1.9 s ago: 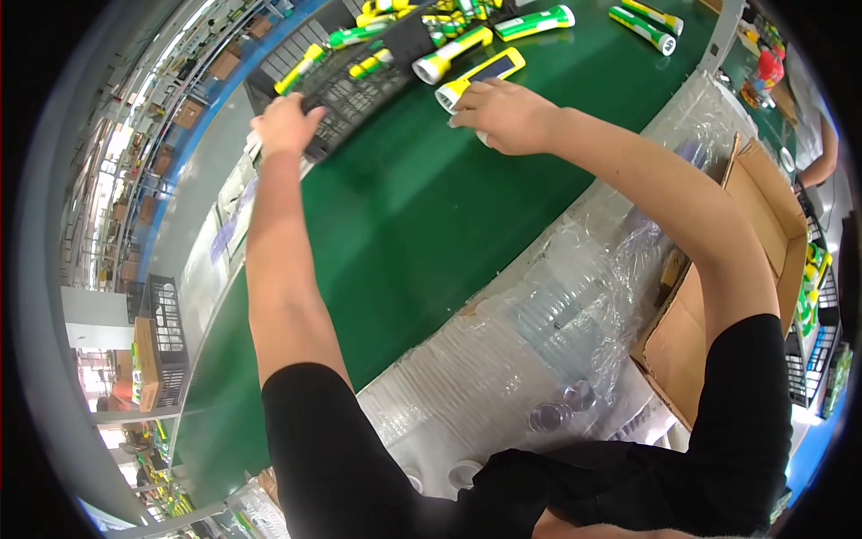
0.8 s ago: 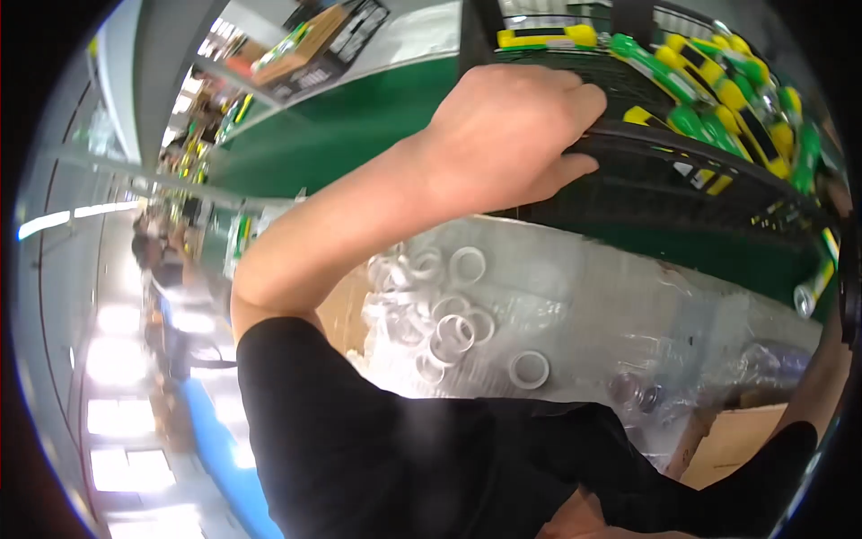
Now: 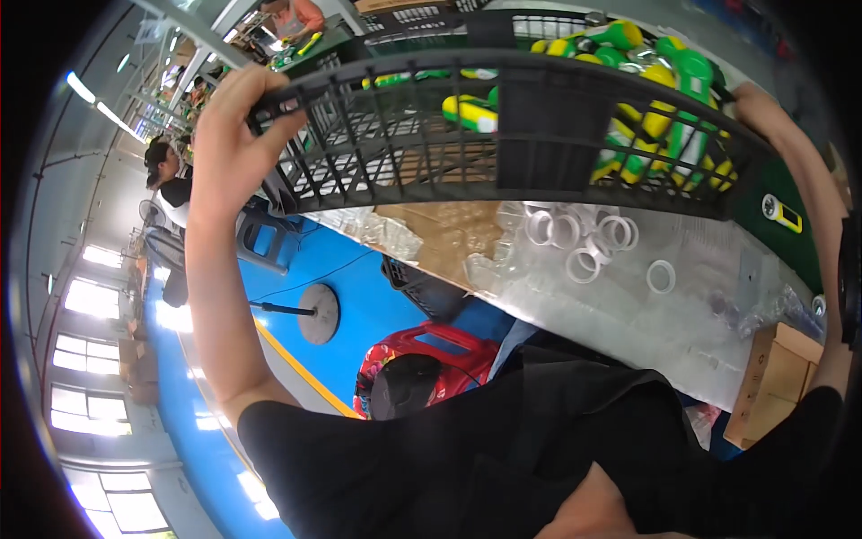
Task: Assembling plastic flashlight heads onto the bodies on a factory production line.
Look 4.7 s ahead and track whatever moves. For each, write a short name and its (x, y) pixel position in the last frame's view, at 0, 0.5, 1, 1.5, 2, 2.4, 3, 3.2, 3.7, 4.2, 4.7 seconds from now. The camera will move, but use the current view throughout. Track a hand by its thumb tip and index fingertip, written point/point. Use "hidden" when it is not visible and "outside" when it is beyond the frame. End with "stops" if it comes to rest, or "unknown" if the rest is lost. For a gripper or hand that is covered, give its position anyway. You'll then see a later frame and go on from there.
black plastic crate of flashlights: (505, 128) (399, 141) (394, 159) (411, 158) stops
green and yellow flashlight: hidden (448, 135) (448, 135) (421, 215) (631, 247) (689, 366) (680, 379) (685, 375) (707, 366) (716, 354) (697, 332)
white plastic ring: (660, 278) (660, 278) (660, 278) (660, 278) (660, 278) (660, 278) (660, 278) (660, 278) (697, 281) (693, 253) (693, 253)
left hand: (292, 111)/(285, 88) (279, 207)/(277, 198) (274, 214)/(276, 203) (416, 211)/(412, 188) (649, 292)/(630, 260) (735, 323)/(734, 316) (706, 418)/(724, 377) (704, 363)/(727, 317) (682, 296)/(691, 269) (663, 311)/(681, 291) (706, 322)/(735, 306)
right hand: (754, 117)/(745, 108) (505, 117)/(513, 117) (469, 213)/(486, 199) (541, 276)/(545, 251) (635, 304)/(660, 256) (677, 383)/(695, 345) (683, 377)/(684, 344) (703, 363)/(703, 336) (741, 351)/(728, 320) (750, 351)/(741, 310) (720, 331)/(712, 287)

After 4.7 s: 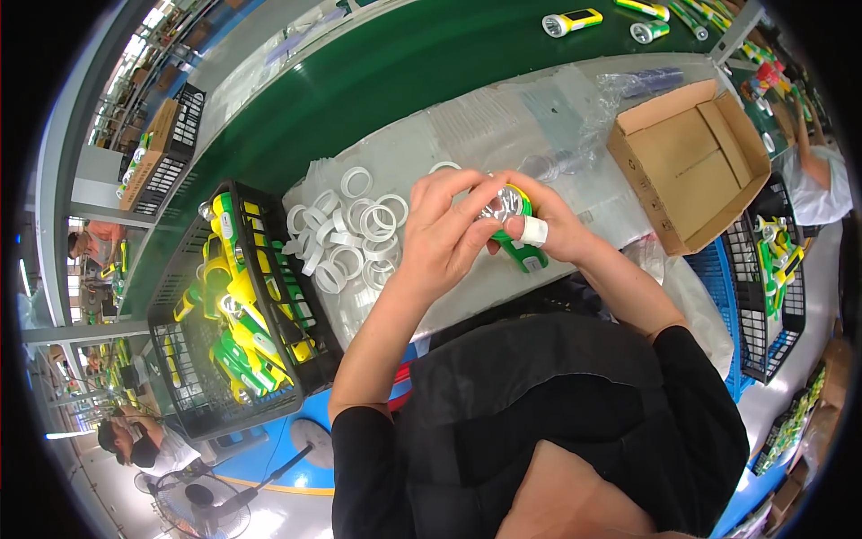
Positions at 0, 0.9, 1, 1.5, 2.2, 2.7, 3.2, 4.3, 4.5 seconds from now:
green and yellow flashlight: (516, 226) (519, 196) (515, 184) (487, 190) (515, 190) (518, 184) (523, 184) (493, 27) (521, 25)
white plastic ring: (444, 171) (444, 171) (446, 179) (457, 166) (524, 158) (526, 143) (532, 147) (528, 32) (544, 41)
clear plastic lens: (496, 203) (519, 163) (513, 155) (465, 167) (524, 158) (527, 139) (531, 145) hidden hidden
left hand: (497, 222)/(503, 183) (458, 168)/(459, 149) (455, 186)/(445, 172) (478, 204)/(463, 168) (538, 192)/(517, 157) (538, 180)/(525, 145) (534, 177)/(524, 145) (251, 132)/(223, 118) (199, 149)/(175, 139)
right hand: (508, 221)/(480, 186) (523, 174)/(494, 154) (513, 170)/(489, 143) (467, 191)/(454, 146) (552, 173)/(519, 140) (536, 162)/(555, 129) (521, 173)/(540, 131) (516, 21)/(527, 24) (533, 25)/(546, 14)

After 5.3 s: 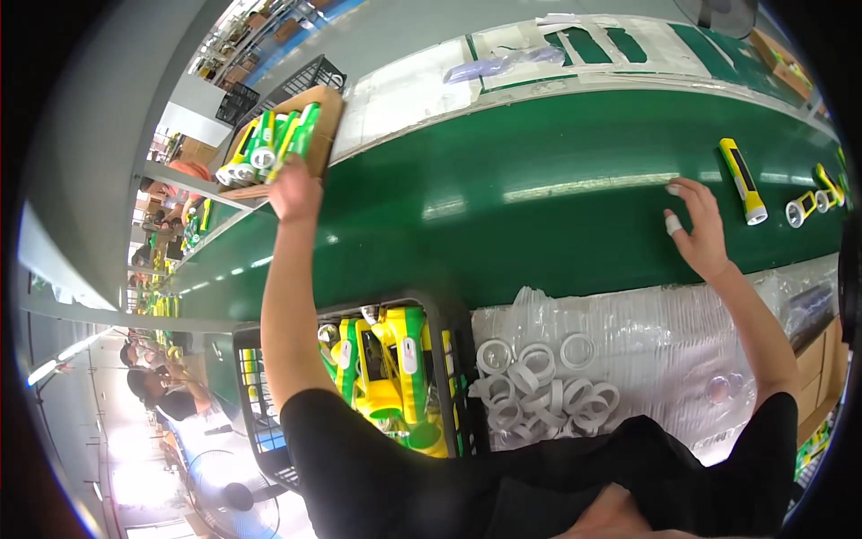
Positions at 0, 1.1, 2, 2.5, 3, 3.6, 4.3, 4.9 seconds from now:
printed shallow cardboard box: (283, 143) (573, 218) (662, 131) (733, 124) (828, 350) (818, 429) hidden hidden
shallow brown cardboard box: (815, 384) (815, 384) (815, 384) (815, 384) (815, 384) (783, 451) (771, 492) (776, 498)
bunch of green and yellow flashlights: (269, 146) (569, 215) (656, 189) (702, 220) stops
green and yellow flashlight: hidden (633, 195) (743, 193) (763, 282) stops
left hand: (314, 177)/(297, 166) (412, 193)/(401, 192) (509, 141)/(493, 123) (477, 95)/(457, 80) (777, 257)/(770, 217) (787, 378)/(776, 348) (708, 428)/(712, 413) (520, 422)/(510, 408)
right hand: (677, 212)/(677, 186) (665, 193)/(660, 191) (749, 164)/(748, 118) (795, 147)/(801, 126) unknown

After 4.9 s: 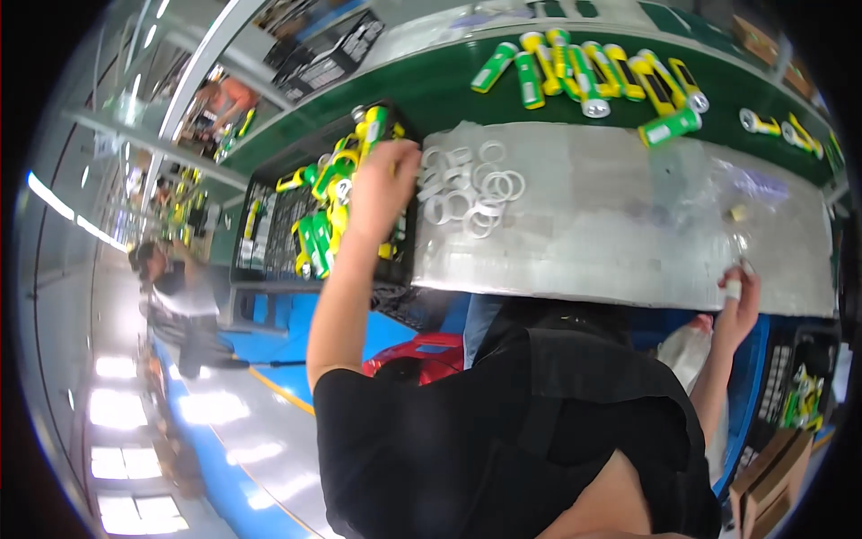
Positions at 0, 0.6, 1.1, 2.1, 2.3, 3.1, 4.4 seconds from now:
green and yellow flashlight: hidden (357, 203) (528, 239) (622, 271) (650, 263) (581, 243) (567, 182)
clear plastic lens: hidden hidden hidden hidden (623, 204) (577, 210) (559, 148)
left hand: (417, 155)/(411, 146) (363, 201)/(343, 190) (520, 257)/(512, 229) (629, 261)/(645, 232) (621, 210)/(622, 178) (565, 217)/(583, 193) (557, 171)/(555, 146)
right hand: (731, 280)/(740, 260) (542, 245)/(540, 235) (506, 251)/(505, 195) (613, 239)/(609, 223) (658, 235)/(648, 218) (579, 212)/(566, 202) (555, 166)/(556, 139)

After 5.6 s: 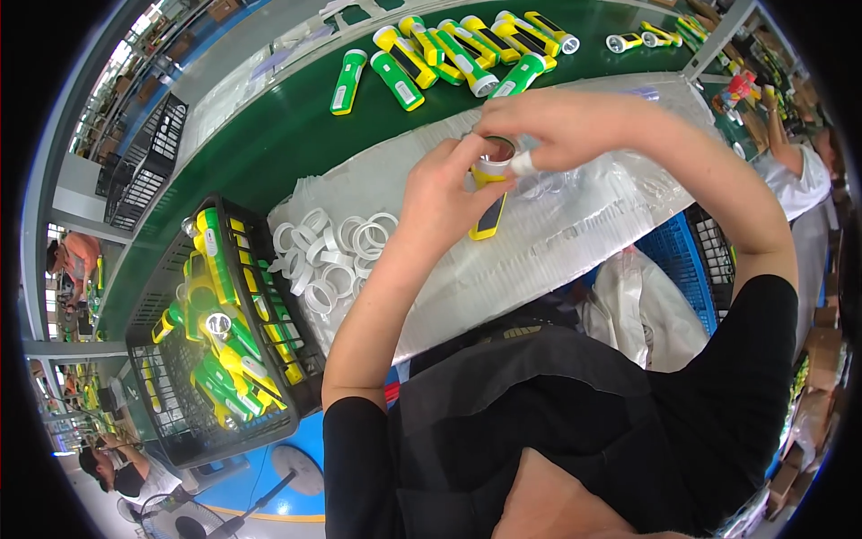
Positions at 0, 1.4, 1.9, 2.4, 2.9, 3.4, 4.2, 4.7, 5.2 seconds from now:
green and yellow flashlight: (519, 77) (519, 77) (519, 77) (535, 86) (407, 89) (415, 82) stops
green and yellow flashlight: (490, 193) (497, 171) (413, 139) (310, 120) (334, 108) stops
white plastic ring: (496, 152) (515, 143) (452, 126) (325, 133) (349, 119) stops
green and yellow flashlight: (213, 243) (213, 243) (213, 243) (213, 243) (213, 243) (198, 248) (531, 285) (553, 285) (567, 259)
clear plastic lens: (496, 148) (515, 139) (393, 131) (327, 135) (350, 120) stops
left hand: (508, 186)/(498, 155) (519, 178)/(484, 123) (411, 156)/(420, 127) (313, 127)/(326, 124) (203, 176)/(194, 170) (213, 248)/(193, 245) (513, 191)/(515, 189) (544, 241)/(553, 218) (523, 198)/(515, 165)
right hand: (502, 170)/(503, 131) (509, 150)/(523, 125) (448, 121)/(448, 122) (557, 86)/(531, 72) (390, 74)/(409, 77) (358, 121)/(349, 117) (537, 273)/(477, 252) (546, 245)/(521, 227) (573, 221)/(541, 210)

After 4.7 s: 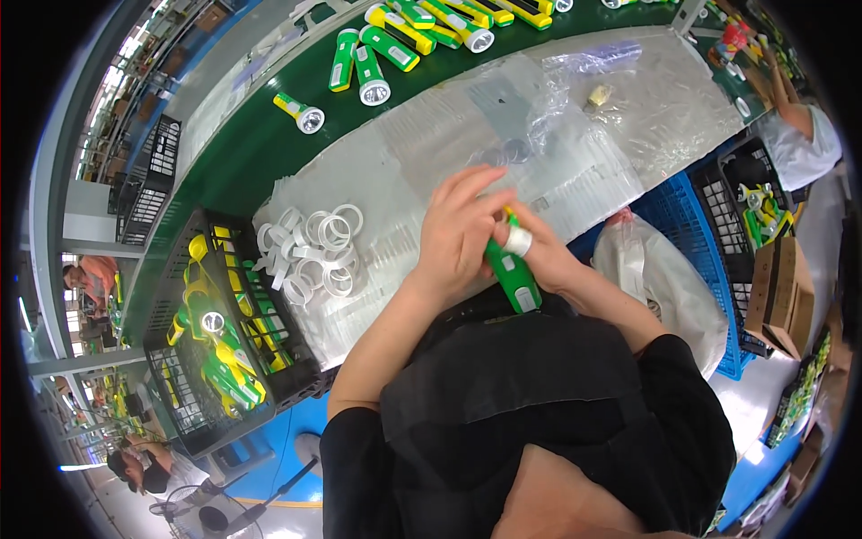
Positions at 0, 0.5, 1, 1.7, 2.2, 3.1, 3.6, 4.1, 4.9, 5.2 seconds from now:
green and yellow flashlight: (509, 264) (522, 234) (450, 264) (395, 200) (395, 204) (421, 194) (427, 187) stops
white plastic ring: hidden hidden hidden (334, 182) (373, 173) (422, 156) (432, 155) (432, 155) (432, 141) (432, 136)
clear plastic lens: hidden hidden (429, 224) (387, 180) (374, 173) (420, 155) (431, 152) (431, 154) hidden hidden
left hand: (488, 218)/(505, 191) (482, 172)/(469, 138) (424, 237)/(436, 204) (357, 207)/(330, 181) (395, 210)/(378, 176) (440, 184)/(419, 156) (450, 182)/(430, 158) (456, 178)/(433, 157) (446, 169)/(428, 147) (452, 164)/(429, 142)
right hand: (497, 222)/(475, 203) (523, 192)/(494, 184) (424, 240)/(410, 224) (378, 201)/(365, 170) (401, 200)/(373, 132) (446, 169)/(423, 145) (458, 172)/(434, 134) (447, 178)/(424, 138) (420, 156)/(438, 124) (425, 164)/(441, 118)

